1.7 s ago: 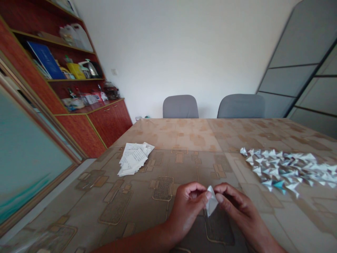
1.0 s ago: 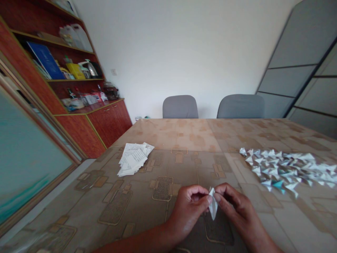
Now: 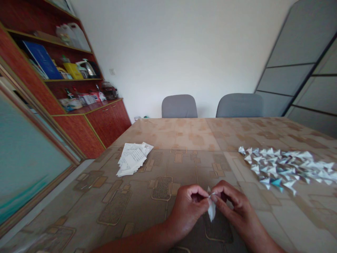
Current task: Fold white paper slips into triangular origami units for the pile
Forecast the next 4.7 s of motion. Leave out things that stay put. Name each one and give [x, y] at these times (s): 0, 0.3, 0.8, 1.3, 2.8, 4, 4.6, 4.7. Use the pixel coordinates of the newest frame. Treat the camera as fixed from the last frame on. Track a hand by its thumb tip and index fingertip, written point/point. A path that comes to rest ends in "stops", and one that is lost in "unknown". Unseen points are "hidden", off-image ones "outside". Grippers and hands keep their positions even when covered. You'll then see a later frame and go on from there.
small folded white origami paper: [212, 206] [212, 206] [209, 202] [210, 205] [210, 201] [214, 194] [211, 199] [210, 199]
left hand: [213, 201]/[209, 204] [214, 196]/[211, 203] [210, 191]/[207, 199] [212, 197]/[210, 203] [213, 201]/[207, 195] [214, 201]/[212, 200] [207, 202]/[207, 200] [202, 201]/[205, 196]
right hand: [213, 195]/[214, 203] [213, 194]/[216, 205] [214, 192]/[212, 200] [213, 194]/[215, 203] [211, 194]/[213, 201] [217, 186]/[219, 195] [214, 190]/[215, 194] [213, 192]/[213, 196]

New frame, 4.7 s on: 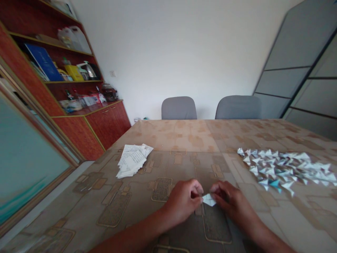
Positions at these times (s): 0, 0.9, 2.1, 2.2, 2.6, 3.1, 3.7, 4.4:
left hand: [201, 202]/[204, 197] [208, 215]/[207, 208] [204, 219]/[208, 210] [205, 218]/[209, 211] [204, 220]/[207, 211] [204, 220]/[206, 212] [205, 217]/[207, 208] [202, 216]/[205, 210]
right hand: [212, 193]/[213, 198] [212, 198]/[212, 197] [218, 186]/[217, 194] [220, 184]/[217, 192] [213, 197]/[212, 199] [209, 197]/[211, 197] [213, 195]/[213, 195] [215, 201]/[214, 196]

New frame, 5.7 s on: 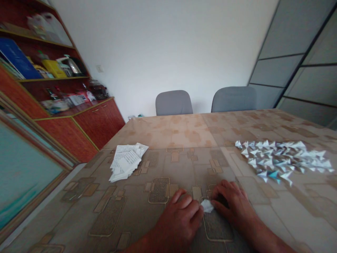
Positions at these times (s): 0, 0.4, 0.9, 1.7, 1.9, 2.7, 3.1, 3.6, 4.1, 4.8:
left hand: [203, 219]/[203, 212] [197, 221]/[196, 214] [196, 218]/[197, 217] [198, 215]/[200, 209] [202, 209]/[201, 206] [206, 208]/[202, 211] [206, 212]/[205, 209] [205, 213]/[205, 214] [204, 214]/[205, 213] [198, 216]/[202, 213]
right hand: [215, 201]/[214, 203] [217, 199]/[216, 202] [209, 196]/[209, 198] [213, 202]/[209, 200] [213, 201]/[211, 201] [211, 203]/[215, 212] [213, 206]/[212, 211] [216, 203]/[215, 203] [216, 199]/[214, 201] [214, 199]/[211, 202]

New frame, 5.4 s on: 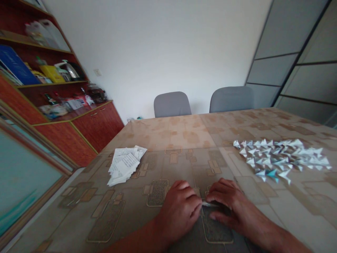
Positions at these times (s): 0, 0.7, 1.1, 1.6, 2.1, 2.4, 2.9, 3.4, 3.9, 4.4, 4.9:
left hand: [201, 204]/[198, 210] [199, 208]/[204, 209] [208, 212]/[204, 213] [211, 221]/[208, 216] [209, 217]/[207, 215] [208, 216]/[206, 216] [206, 213]/[206, 211] [207, 215]/[204, 215] [207, 215]/[207, 214] [209, 218]/[212, 211] [209, 219]/[212, 213]
right hand: [209, 211]/[207, 208] [212, 200]/[215, 208] [217, 204]/[217, 209] [222, 200]/[221, 204] [216, 204]/[210, 203] [214, 204]/[212, 206] [215, 203]/[215, 211] [214, 206]/[213, 208] [220, 200]/[221, 203] [226, 205]/[221, 207] [222, 203]/[218, 202]

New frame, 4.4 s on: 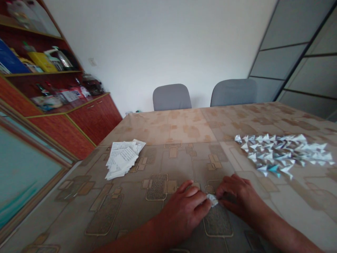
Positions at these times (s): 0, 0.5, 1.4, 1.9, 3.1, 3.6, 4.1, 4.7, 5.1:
small folded white origami paper: [212, 200] [212, 200] [208, 198] [213, 186] [215, 201] [215, 202] [210, 194] [211, 191] [209, 187]
left hand: [209, 211]/[212, 205] [208, 212]/[212, 207] [204, 197]/[209, 200] [217, 190]/[206, 187] [215, 193]/[212, 196] [216, 193]/[212, 199] [212, 187]/[206, 191] [214, 184]/[209, 187] [210, 180]/[205, 181]
right hand: [226, 198]/[221, 201] [221, 196]/[218, 196] [218, 190]/[218, 194] [218, 186]/[219, 191] [217, 189]/[218, 196] [216, 189]/[217, 197] [216, 182]/[215, 191] [213, 186]/[217, 196] [216, 187]/[212, 180]

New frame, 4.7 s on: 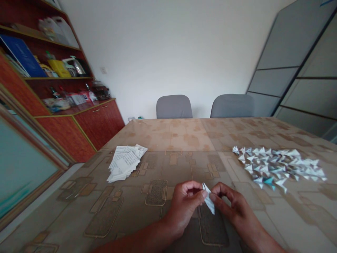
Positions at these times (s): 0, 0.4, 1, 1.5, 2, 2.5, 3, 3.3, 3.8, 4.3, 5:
small folded white origami paper: [209, 199] [207, 195] [205, 194] [207, 193] [210, 193] [213, 193] [213, 195] [211, 195] stops
left hand: [211, 191]/[207, 195] [208, 188]/[203, 189] [206, 188]/[196, 185] [207, 183]/[205, 188] [209, 191]/[210, 189] [212, 199]/[211, 190] [210, 197]/[212, 197] [207, 194]/[209, 197] [214, 196]/[206, 197] [213, 193]/[209, 196] [213, 193]/[209, 199]
right hand: [210, 193]/[214, 205] [213, 195]/[210, 188] [213, 197]/[209, 195] [214, 195]/[212, 199] [217, 194]/[214, 194] [218, 192]/[216, 197] [218, 194]/[216, 195] [216, 195]/[215, 195] [213, 194]/[216, 201] [215, 193]/[219, 195] [212, 192]/[214, 203]

